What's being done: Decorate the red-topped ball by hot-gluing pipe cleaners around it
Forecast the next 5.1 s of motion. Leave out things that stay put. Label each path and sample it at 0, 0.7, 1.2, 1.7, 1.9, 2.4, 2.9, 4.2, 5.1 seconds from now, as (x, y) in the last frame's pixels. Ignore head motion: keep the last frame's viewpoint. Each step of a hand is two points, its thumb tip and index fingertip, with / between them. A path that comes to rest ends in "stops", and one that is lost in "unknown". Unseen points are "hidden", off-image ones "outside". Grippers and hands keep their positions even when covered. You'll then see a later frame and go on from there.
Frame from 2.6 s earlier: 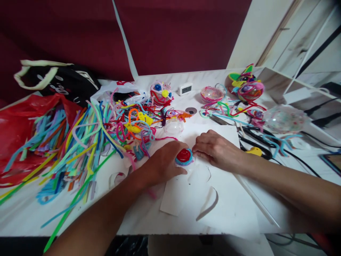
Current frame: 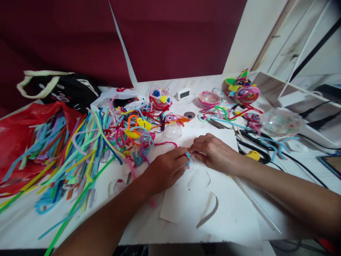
left hand: (186, 168)/(191, 163) (189, 174)/(184, 157) (187, 171)/(185, 159) (184, 172)/(186, 153) (183, 171)/(185, 151) (183, 171)/(186, 150) (188, 171)/(187, 155) (187, 172)/(186, 149) (186, 172)/(188, 150)

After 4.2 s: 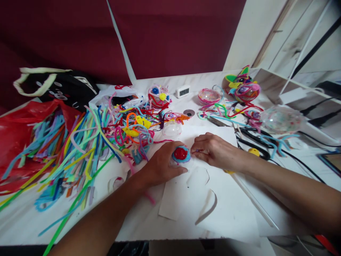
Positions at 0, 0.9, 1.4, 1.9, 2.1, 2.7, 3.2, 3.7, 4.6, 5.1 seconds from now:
left hand: (185, 170)/(184, 146) (185, 170)/(187, 148) (187, 169)/(187, 154) (184, 169)/(186, 153) (183, 170)/(186, 152) (185, 171)/(188, 154) (186, 167)/(188, 154) (186, 167)/(188, 154) (185, 167)/(189, 150) (185, 168)/(190, 152)

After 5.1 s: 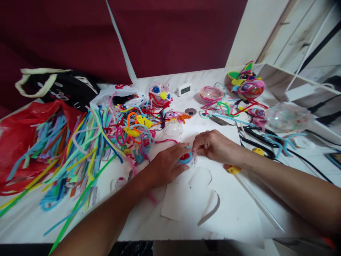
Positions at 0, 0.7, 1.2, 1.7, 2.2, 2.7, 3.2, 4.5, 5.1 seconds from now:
yellow hot glue gun: (232, 169) (232, 169) (232, 169) (232, 169) (232, 169) (232, 169) (232, 169) (232, 169) (231, 161)
left hand: (187, 168)/(192, 152) (186, 169)/(191, 153) (186, 168)/(192, 153) (187, 168)/(192, 153) (188, 166)/(188, 148) (187, 163)/(182, 145) (189, 170)/(192, 150) stops
right hand: (195, 152)/(194, 157) (193, 153)/(195, 157) (194, 153)/(195, 157) (193, 148)/(195, 151) (193, 149)/(190, 149) (192, 153)/(188, 153) (194, 161)/(191, 158) (243, 189)/(242, 177) (238, 160)/(228, 152)

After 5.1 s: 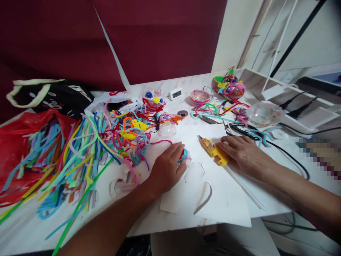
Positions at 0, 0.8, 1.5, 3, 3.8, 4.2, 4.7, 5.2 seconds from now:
right hand: (226, 154)/(217, 147) (231, 168)/(218, 161) (224, 169)/(212, 161) (222, 167)/(214, 165) (223, 168)/(209, 159) (224, 169)/(212, 166) (223, 169)/(211, 163) (222, 168)/(209, 161)

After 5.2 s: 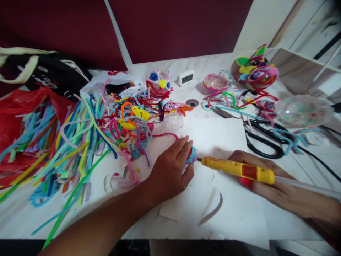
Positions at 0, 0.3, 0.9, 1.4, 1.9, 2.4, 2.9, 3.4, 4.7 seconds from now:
yellow hot glue gun: (239, 169) (239, 169) (239, 170) (230, 163) (217, 154) stops
right hand: (242, 179)/(223, 167) (242, 180)/(223, 167) (244, 177)/(230, 169) (239, 169)/(228, 157) (223, 185)/(203, 168) (210, 181)/(193, 165) (214, 183)/(192, 165) (212, 183)/(193, 165) (209, 181)/(199, 175)

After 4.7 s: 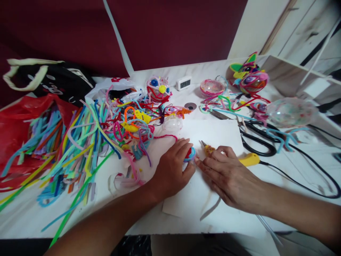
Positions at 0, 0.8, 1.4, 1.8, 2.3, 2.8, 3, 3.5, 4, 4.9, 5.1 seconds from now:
left hand: (190, 161)/(194, 145) (190, 160)/(197, 146) (188, 160)/(196, 147) (188, 161)/(195, 147) (189, 160)/(195, 147) (190, 161)/(194, 147) (189, 161)/(194, 147) (189, 162)/(197, 149) (196, 169)/(191, 141) (164, 138)/(165, 137) (163, 134)/(163, 137)
right hand: (207, 177)/(198, 173) (205, 174)/(195, 170) (205, 174)/(197, 172) (204, 174)/(196, 167) (205, 175)/(195, 166) (208, 175)/(195, 163) (209, 177)/(197, 164) (216, 166)/(204, 154) (220, 163)/(208, 152) (219, 164)/(208, 155) (219, 162)/(208, 155)

